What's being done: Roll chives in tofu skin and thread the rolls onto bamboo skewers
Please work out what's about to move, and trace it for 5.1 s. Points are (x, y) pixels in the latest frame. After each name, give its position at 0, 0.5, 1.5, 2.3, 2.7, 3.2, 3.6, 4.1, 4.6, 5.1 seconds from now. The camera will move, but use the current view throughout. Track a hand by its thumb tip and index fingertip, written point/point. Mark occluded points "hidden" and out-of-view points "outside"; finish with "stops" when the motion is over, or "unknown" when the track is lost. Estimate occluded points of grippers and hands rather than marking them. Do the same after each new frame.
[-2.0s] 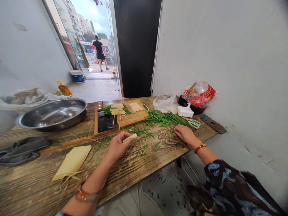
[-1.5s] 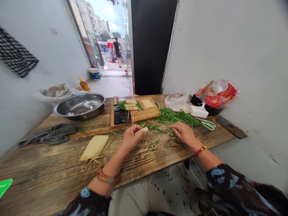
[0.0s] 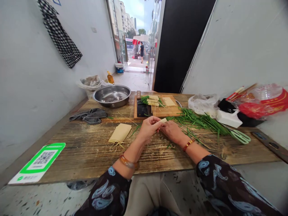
tofu skin roll with chives: (162, 122) (161, 121) (165, 127) (165, 126) (165, 126) (165, 124) (168, 126) stops
bamboo skewer: hidden hidden (175, 140) (175, 138) (196, 152) (199, 143) (183, 125) (182, 115) stops
left hand: (164, 122)/(161, 122) (163, 122)/(161, 122) (167, 128)/(165, 127) (167, 127)/(165, 126) (166, 128)/(165, 127) (168, 125)/(164, 125) (170, 127)/(166, 127) (173, 130)/(171, 129) (174, 131)/(172, 129) (173, 128)/(170, 129)
right hand: (160, 130)/(160, 129) (160, 127)/(159, 128) (177, 145)/(174, 144) (178, 144)/(173, 135) (194, 139)/(190, 134) (200, 150)/(194, 149) (179, 130)/(176, 127) (172, 128)/(171, 126) (175, 127)/(171, 127) (172, 126)/(170, 124)

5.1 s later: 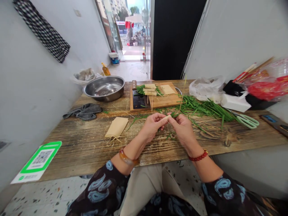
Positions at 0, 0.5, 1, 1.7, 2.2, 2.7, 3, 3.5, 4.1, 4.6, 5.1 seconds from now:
bamboo skewer: (181, 104) (186, 125) (184, 142) (178, 142) (179, 142) (177, 138) (174, 132) (174, 131) (174, 130) (175, 132) (174, 146)
left hand: (170, 119)/(167, 119) (167, 119)/(164, 118) (166, 119)/(163, 118) (166, 119)/(163, 118) (165, 118)/(162, 117) (165, 119)/(163, 117) (166, 120)/(165, 118) (165, 120)/(164, 116) (165, 121)/(166, 120) (167, 123)/(167, 123) (163, 122)/(166, 120)
right hand: (169, 117)/(168, 115) (186, 129)/(180, 122) (186, 145)/(180, 140) (179, 144)/(174, 142) (181, 147)/(175, 143) (180, 144)/(173, 135) (175, 135)/(169, 126) (176, 135)/(169, 126) (175, 134)/(169, 126) (172, 127)/(168, 128) (170, 130)/(167, 132)

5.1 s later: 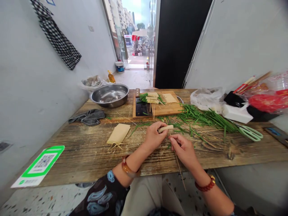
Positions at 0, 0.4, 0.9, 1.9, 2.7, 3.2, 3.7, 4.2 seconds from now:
bamboo skewer: (176, 156) (180, 155) (184, 158) (184, 148) (190, 152) stops
tofu skin sheet: (119, 134) (119, 134) (119, 134) (119, 134) (119, 134) (123, 130) (123, 130) (117, 138)
left hand: (165, 131)/(168, 129) (168, 132)/(169, 131) (169, 135)/(171, 132) (162, 128)/(164, 125) (113, 136)/(115, 134) (122, 137)/(121, 138) (120, 134)/(117, 135) (114, 130)/(113, 131)
right hand: (171, 139)/(169, 142) (172, 134)/(170, 138) (173, 138)/(171, 137) (179, 130)/(176, 129) (164, 157)/(159, 155) (165, 151)/(160, 151) (166, 150)/(162, 150) (166, 155)/(161, 154)

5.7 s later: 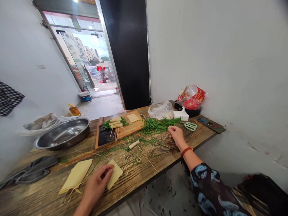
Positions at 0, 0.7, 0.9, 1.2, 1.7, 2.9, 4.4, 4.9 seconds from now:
tofu skin sheet: (114, 173) (109, 177) (109, 177) (109, 177) (109, 177) (109, 177) (112, 173) (114, 174)
large bunch of chives: (170, 124) (136, 149) (139, 153) (141, 162) (80, 197) (128, 167) (154, 131) (154, 131)
left hand: (113, 170)/(114, 168) (139, 139)/(136, 125) (150, 151)/(149, 153) (155, 158)/(146, 162) (97, 168)/(100, 184) (139, 153)/(134, 164) (117, 187)/(118, 176) (116, 188)/(120, 178)
right hand: (169, 129)/(167, 129) (160, 151)/(156, 147) (158, 152)/(154, 151) (154, 156)/(152, 161) (173, 161)/(166, 161) (169, 132)/(170, 133) (161, 141)/(160, 138) (161, 144)/(162, 142)

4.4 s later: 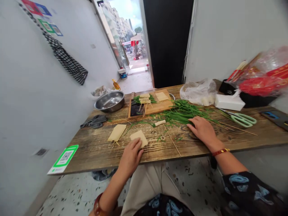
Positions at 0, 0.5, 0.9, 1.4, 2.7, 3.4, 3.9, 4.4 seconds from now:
tofu skin sheet: (139, 139) (139, 141) (138, 141) (130, 145) stops
small bunch of chives: hidden (186, 123) (188, 119) (171, 117) (138, 142) (148, 146) (149, 150) hidden
left hand: (143, 150)/(144, 142) (141, 151)/(145, 145) (138, 147)/(141, 141) (143, 141)/(147, 141) (133, 133)/(138, 136) (147, 148)/(150, 153) (153, 150)/(151, 157) (151, 150)/(150, 151)
right hand: (190, 125)/(189, 122) (190, 128)/(190, 125) (191, 121)/(192, 121) (173, 125)/(173, 126) (148, 150)/(145, 146) (153, 145)/(153, 146) (155, 146)/(156, 149) (148, 157)/(139, 145)

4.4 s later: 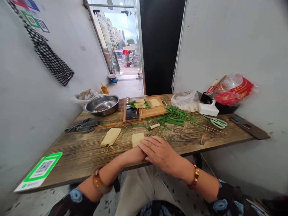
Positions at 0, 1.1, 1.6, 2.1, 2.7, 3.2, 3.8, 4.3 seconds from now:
small bunch of chives: hidden (143, 143) (140, 141) (138, 143) (131, 146) (139, 149) (135, 152) (128, 148)
left hand: (151, 149)/(150, 150) (121, 140)/(126, 134) (124, 140)/(129, 132) (137, 145)/(140, 138) (132, 141)/(135, 143) (142, 150)/(142, 153) (135, 142)/(138, 142) (125, 140)/(128, 141)
right hand: (148, 156)/(140, 144) (147, 144)/(147, 150) (142, 145)/(142, 151) (141, 148)/(137, 149) (137, 153)/(135, 155) (140, 142)/(139, 144) (137, 145)/(133, 144) (138, 142)/(131, 138)

